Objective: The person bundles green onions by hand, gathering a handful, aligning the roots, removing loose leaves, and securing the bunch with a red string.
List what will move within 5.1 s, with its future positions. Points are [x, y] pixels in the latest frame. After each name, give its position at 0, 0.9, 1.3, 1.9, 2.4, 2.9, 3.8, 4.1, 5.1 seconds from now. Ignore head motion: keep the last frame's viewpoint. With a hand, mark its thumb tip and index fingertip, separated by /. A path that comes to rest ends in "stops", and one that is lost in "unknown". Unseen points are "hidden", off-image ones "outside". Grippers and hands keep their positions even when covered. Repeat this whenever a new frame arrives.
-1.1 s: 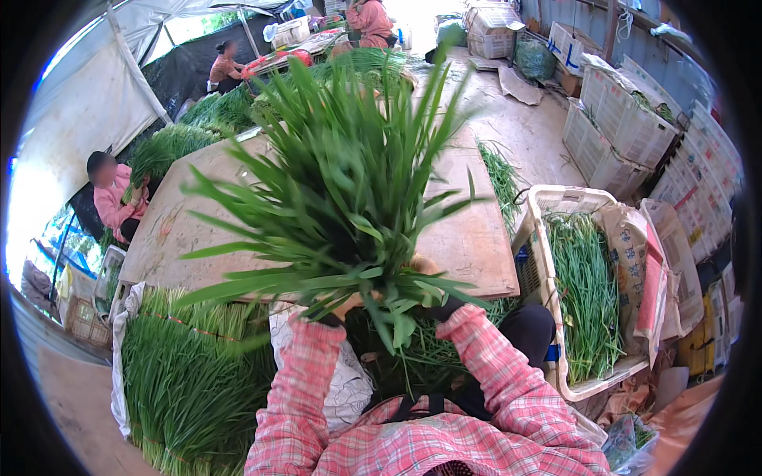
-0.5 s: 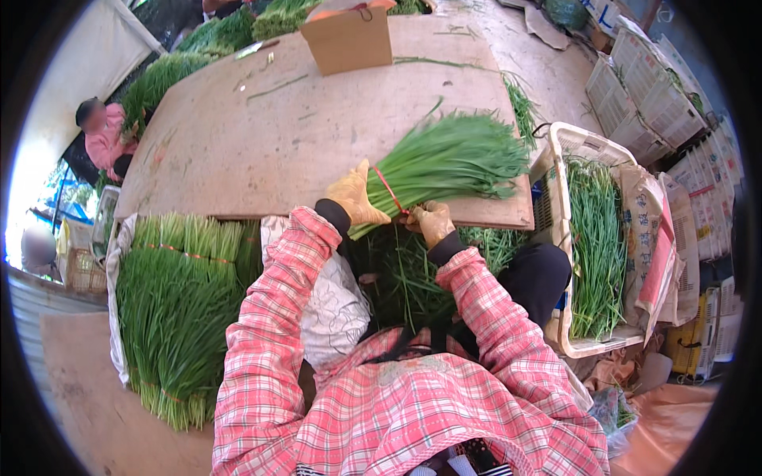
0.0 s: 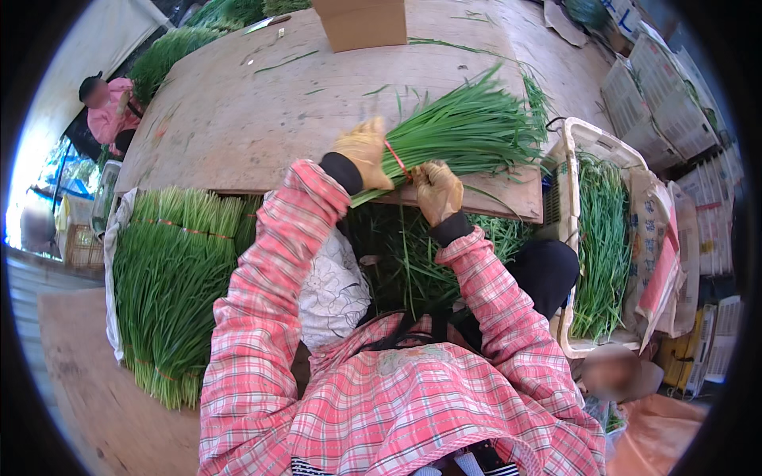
bunch of green onions: [443, 137] [428, 124] [425, 126] [403, 116] [406, 109] [412, 101] [397, 102] [404, 104] [419, 119]
red string: [396, 158] [390, 157] [393, 158] [375, 145] [361, 138] [374, 143] [353, 136] [359, 137] [382, 150]
left hand: [393, 184]/[380, 126] [391, 184]/[368, 117] [386, 178]/[367, 133] [387, 163]/[379, 153] [376, 180]/[356, 137] [386, 186]/[346, 129] [368, 178]/[336, 128] [380, 164]/[347, 128] [391, 173]/[357, 118]
right hand: [417, 169]/[418, 169] [416, 163]/[406, 165] [412, 165]/[409, 176] [395, 128]/[401, 136] [361, 123]/[369, 127] [382, 119]/[372, 121] [359, 126]/[358, 126] [361, 120]/[355, 127] [394, 142]/[393, 156]

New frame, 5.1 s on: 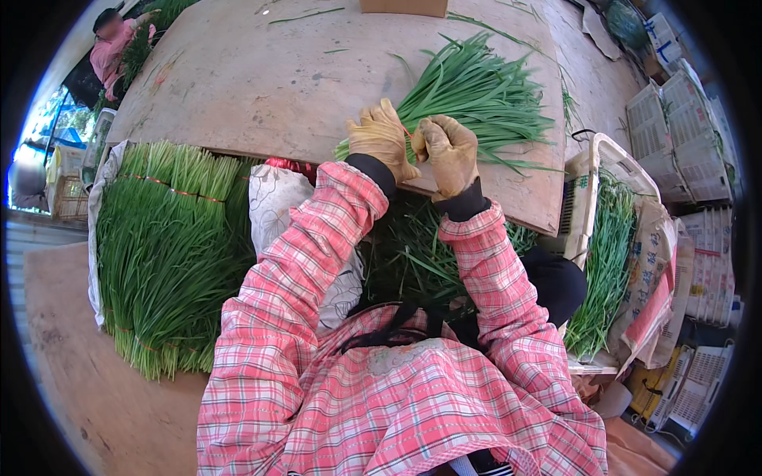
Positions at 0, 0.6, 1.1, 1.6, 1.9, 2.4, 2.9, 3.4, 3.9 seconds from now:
bunch of green onions: [452, 105] [462, 118] [449, 145] [440, 176] [452, 163] [451, 158] [439, 177] [443, 171] [446, 176]
red string: [408, 134] [419, 160] [438, 175] [453, 214] [472, 224] [479, 215] [460, 230] [460, 216] [463, 219]
left hand: [409, 157]/[384, 91] [416, 171]/[396, 113] [411, 167]/[406, 173] [423, 202]/[452, 217] [452, 214]/[469, 220] [458, 209]/[466, 210] [447, 228]/[457, 226] [427, 208]/[448, 218] [428, 211]/[450, 219]
right hand: [425, 128]/[420, 143] [459, 172]/[454, 174] [452, 201]/[438, 193] [450, 264]/[462, 253] [466, 260]/[471, 257] [473, 303]/[475, 306] [456, 279]/[458, 279] [449, 271]/[456, 265] [463, 281]/[471, 279]

